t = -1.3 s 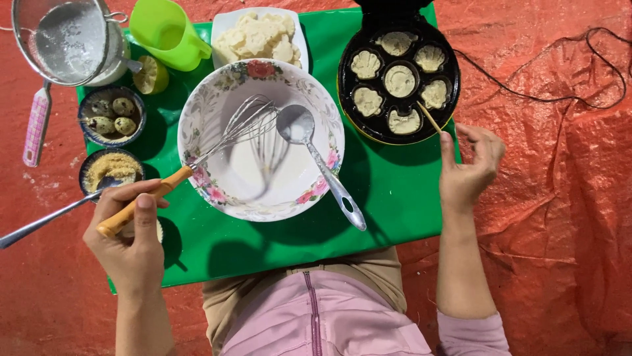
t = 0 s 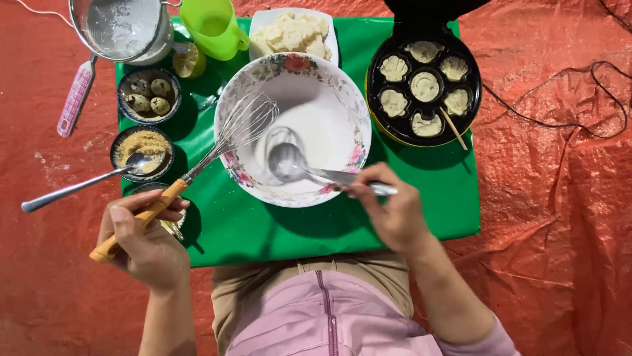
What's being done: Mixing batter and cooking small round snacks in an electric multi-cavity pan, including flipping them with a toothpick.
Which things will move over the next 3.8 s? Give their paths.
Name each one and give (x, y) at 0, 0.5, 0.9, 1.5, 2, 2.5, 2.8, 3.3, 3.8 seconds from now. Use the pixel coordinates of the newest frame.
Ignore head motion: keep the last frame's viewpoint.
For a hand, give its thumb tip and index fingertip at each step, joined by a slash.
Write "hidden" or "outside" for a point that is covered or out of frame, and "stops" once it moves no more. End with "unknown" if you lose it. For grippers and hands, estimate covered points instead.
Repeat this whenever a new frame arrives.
wire whisk with wooden handle: (192, 175) (195, 177) (189, 161) (195, 152) (190, 162) (204, 158) (200, 157) (208, 158) (218, 156)
metal ladle: (326, 175) (312, 131) (362, 137) (337, 158) (314, 134) (306, 143) (331, 161) (359, 130) (369, 135)
left hand: (119, 209)/(158, 197) (123, 212)/(162, 200) (120, 194)/(157, 186) (122, 180)/(159, 175) (112, 193)/(147, 184) (133, 182)/(168, 178) (130, 183)/(165, 178) (138, 177)/(170, 168) (91, 227)/(101, 209)
right hand: (357, 185)/(355, 185) (332, 141)/(332, 145) (392, 143)/(393, 143) (370, 157)/(367, 165) (344, 137)/(342, 145) (323, 160)/(327, 157) (360, 167)/(363, 168) (395, 139)/(404, 124) (446, 157)/(455, 141)

